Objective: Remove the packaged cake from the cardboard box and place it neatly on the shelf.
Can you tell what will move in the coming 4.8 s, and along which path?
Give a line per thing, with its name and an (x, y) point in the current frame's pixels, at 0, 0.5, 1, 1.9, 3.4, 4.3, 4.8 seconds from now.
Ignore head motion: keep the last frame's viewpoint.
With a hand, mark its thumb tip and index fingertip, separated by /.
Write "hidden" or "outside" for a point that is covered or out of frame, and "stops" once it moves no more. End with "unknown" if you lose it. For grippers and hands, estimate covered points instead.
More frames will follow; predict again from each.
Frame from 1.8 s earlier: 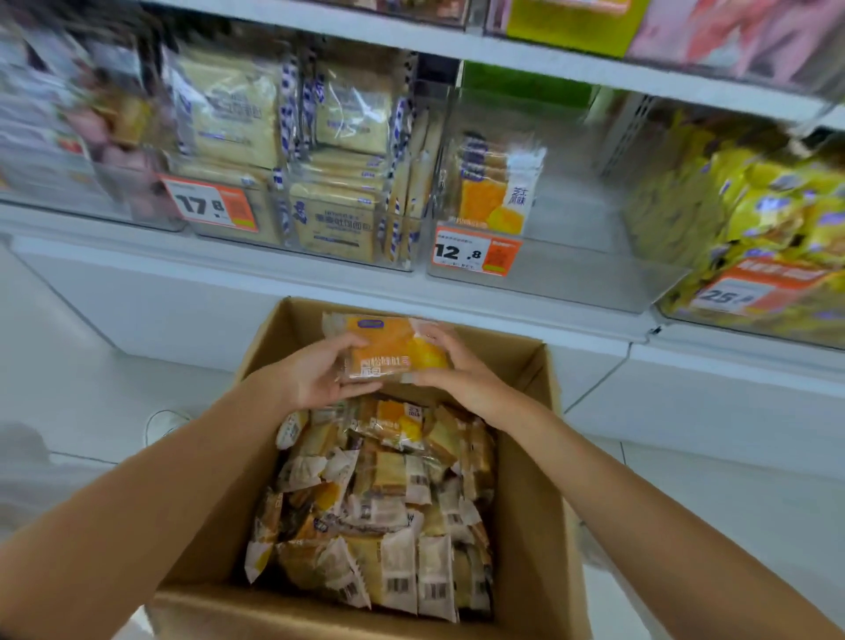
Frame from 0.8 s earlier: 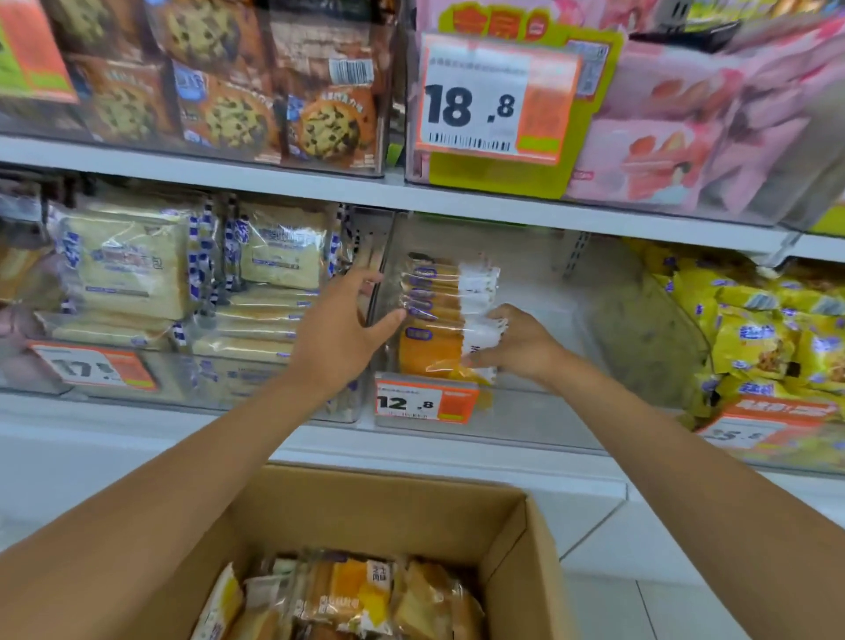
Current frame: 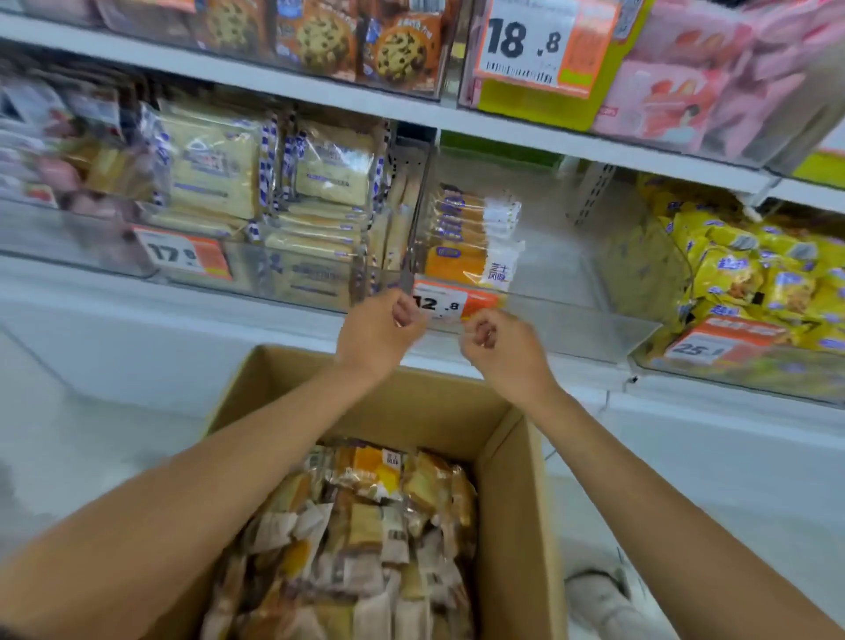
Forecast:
orange cake packet: hidden (450, 493) (376, 465) (364, 475) (388, 377) (469, 273) (474, 275)
left hand: (426, 317)/(416, 317) (338, 468)/(331, 470) (371, 458)/(366, 458) (347, 480)/(346, 463) (362, 403)/(346, 403) (453, 265)/(448, 252) (406, 308)/(405, 307)
right hand: (462, 340)/(465, 333) (445, 488)/(466, 473) (405, 439)/(396, 429) (378, 472)/(374, 451) (428, 374)/(455, 349) (499, 272)/(500, 258) (453, 368)/(448, 363)

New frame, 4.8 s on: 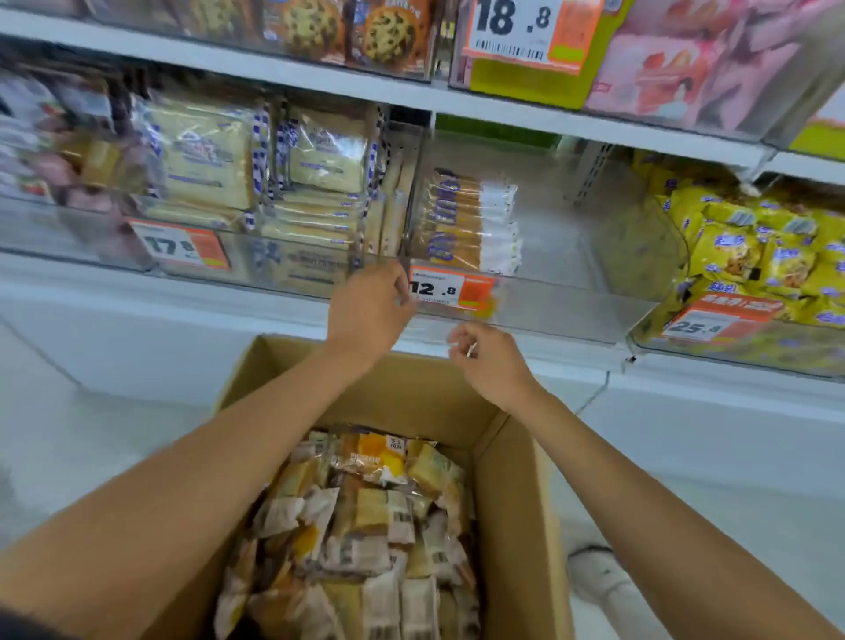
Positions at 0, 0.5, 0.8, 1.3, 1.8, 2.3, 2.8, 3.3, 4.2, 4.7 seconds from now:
orange cake packet: (433, 470) (427, 471) (425, 466) (425, 469) (356, 458) (336, 475) (336, 465) (303, 480) (432, 388) (595, 214)
orange cake packet: (366, 607) (366, 607) (366, 607) (366, 607) (366, 607) (366, 607) (366, 607) (370, 567) (437, 384) (603, 204)
left hand: (404, 294)/(402, 293) (321, 486)/(325, 483) (342, 471)/(345, 467) (338, 486)/(338, 482) (349, 457)/(342, 454) (341, 479)/(334, 446) (328, 460)/(327, 462) (290, 459)/(291, 470) (403, 316)/(416, 352) (517, 215)/(503, 202)
right hand: (452, 352)/(447, 347) (441, 496)/(445, 477) (413, 488)/(427, 470) (430, 486)/(441, 457) (393, 449)/(391, 440) (340, 461)/(339, 429) (372, 502)/(382, 482) (380, 547)/(374, 547) (439, 392)/(439, 361) (596, 211)/(606, 195)

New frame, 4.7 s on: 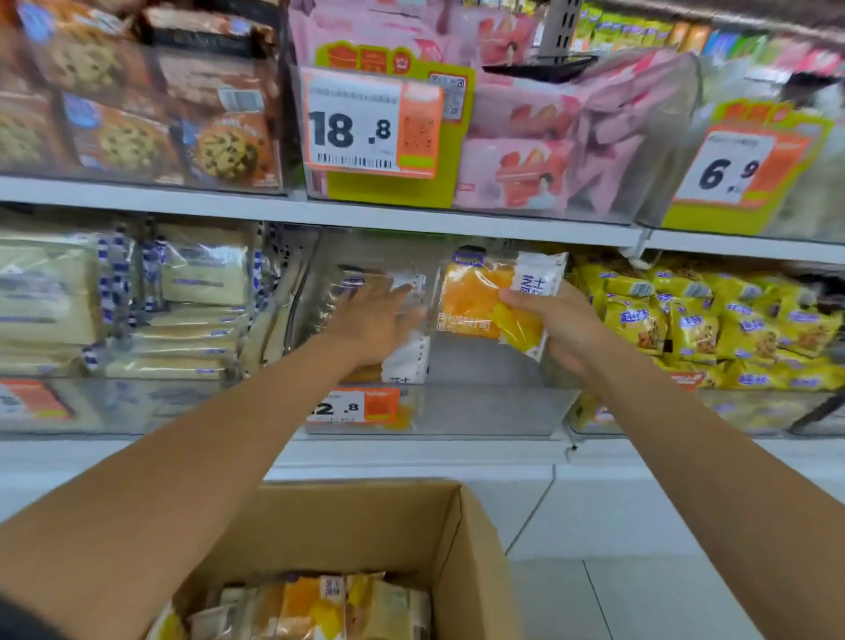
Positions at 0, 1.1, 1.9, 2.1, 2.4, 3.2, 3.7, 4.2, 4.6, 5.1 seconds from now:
orange cake packet: (499, 301) (455, 298) stops
orange cake packet: (502, 293) (457, 287) (454, 297) (454, 297) (454, 297) (454, 297) (454, 297) (454, 297) hidden hidden
orange cake packet: (306, 604) (306, 604) (306, 604) (306, 604) (283, 614) outside outside (319, 550) (466, 314) (467, 313)
orange cake packet: outside outside outside outside outside outside outside (331, 563) (473, 325) (469, 327)
left hand: (419, 311)/(407, 295) (412, 321)/(405, 296) (326, 455)/(315, 452) (247, 602)/(239, 601) outside outside (254, 612)/(254, 618) (323, 521)/(314, 500) (458, 351)/(441, 283) (403, 337)/(393, 300)
right hand: (496, 300)/(507, 280) (448, 324)/(444, 262) (374, 485)/(384, 460) (334, 638)/(340, 599) outside/(308, 587) outside (290, 610)/(297, 634) (324, 534)/(340, 481) (469, 359)/(481, 289) (460, 343)/(456, 287)

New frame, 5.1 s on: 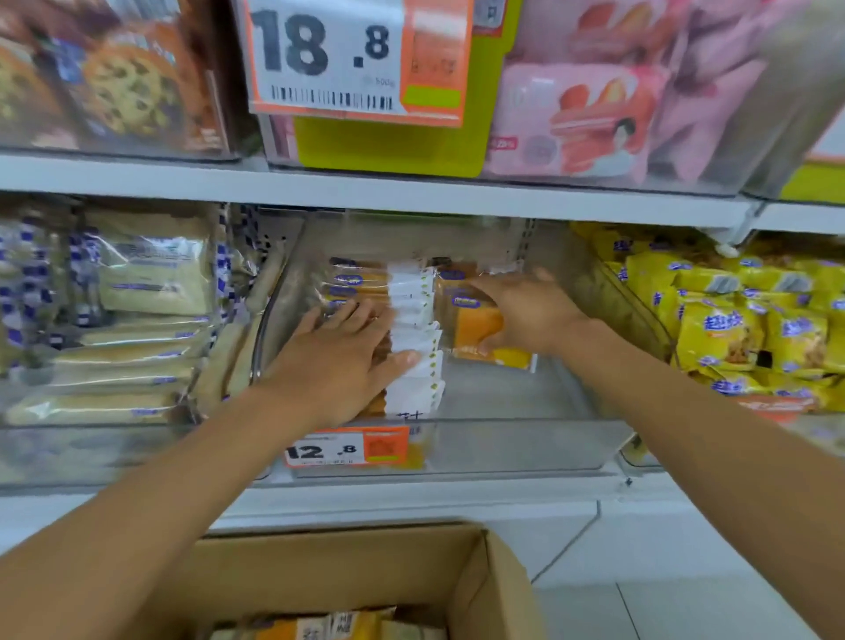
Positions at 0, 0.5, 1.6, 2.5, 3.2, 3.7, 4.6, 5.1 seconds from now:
orange cake packet: hidden hidden outside outside outside (456, 382) (481, 333) (494, 332)
orange cake packet: outside outside outside outside outside (470, 399) (484, 356) (499, 361)
left hand: (412, 351)/(397, 301) (414, 351)/(398, 303) outside outside outside (428, 358)/(404, 335) (412, 354)/(396, 324) (375, 444)/(354, 438)
right hand: (480, 349)/(473, 281) (459, 344)/(466, 268) outside outside outside/(244, 558) (457, 418)/(490, 321) (464, 377)/(479, 283) (428, 450)/(444, 411)

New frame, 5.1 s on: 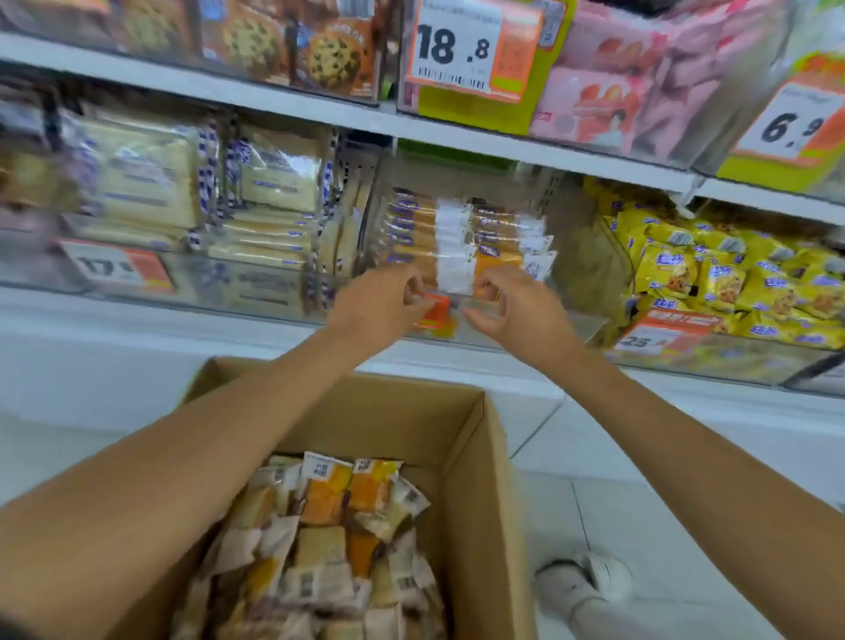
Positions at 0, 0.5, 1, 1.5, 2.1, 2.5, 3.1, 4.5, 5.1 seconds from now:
orange cake packet: (372, 486) (372, 486) (347, 506) (314, 465) (281, 471) (317, 420) (388, 337) (507, 272) (518, 282)
orange cake packet: (319, 563) (319, 563) (319, 563) (319, 563) (325, 522) (348, 416) (431, 358) (505, 288) (517, 300)
left hand: (431, 302)/(418, 298) (291, 479)/(285, 484) (298, 504)/(298, 501) (316, 482)/(314, 474) (285, 485)/(274, 470) (331, 405)/(336, 411) (400, 343)/(393, 327) (478, 284)/(469, 245) (378, 397)/(363, 397)
right hand: (463, 311)/(476, 291) (373, 495)/(384, 478) (358, 511)/(374, 498) (341, 498)/(349, 462) (337, 513)/(331, 511) (355, 429)/(359, 398) (416, 350)/(465, 225) (489, 306)/(500, 236) (412, 409)/(415, 402)

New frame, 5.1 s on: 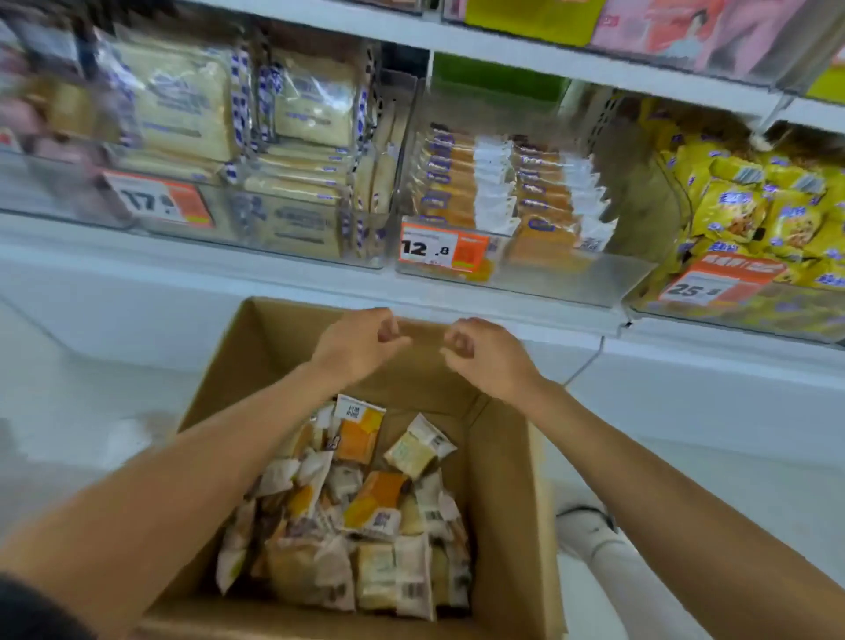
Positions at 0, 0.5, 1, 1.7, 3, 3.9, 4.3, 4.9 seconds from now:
orange cake packet: (376, 503) (376, 503) (373, 502) (374, 500) (325, 404) (489, 218) (483, 218) (640, 187)
orange cake packet: (419, 446) (419, 446) (419, 446) (419, 446) (383, 413) (582, 208) (557, 244) (566, 251)
left hand: (412, 338)/(397, 338) (314, 457)/(310, 457) (329, 460)/(327, 458) (331, 448)/(332, 445) (338, 387)/(334, 393) (449, 177)/(433, 222) (439, 177)/(429, 212) (535, 227)/(542, 212)
right hand: (445, 351)/(448, 344) (379, 489)/(392, 474) (386, 497)/(410, 488) (390, 494)/(402, 499) (378, 393)/(383, 410) (582, 203)/(577, 175) (535, 231)/(537, 227) (654, 192)/(657, 172)

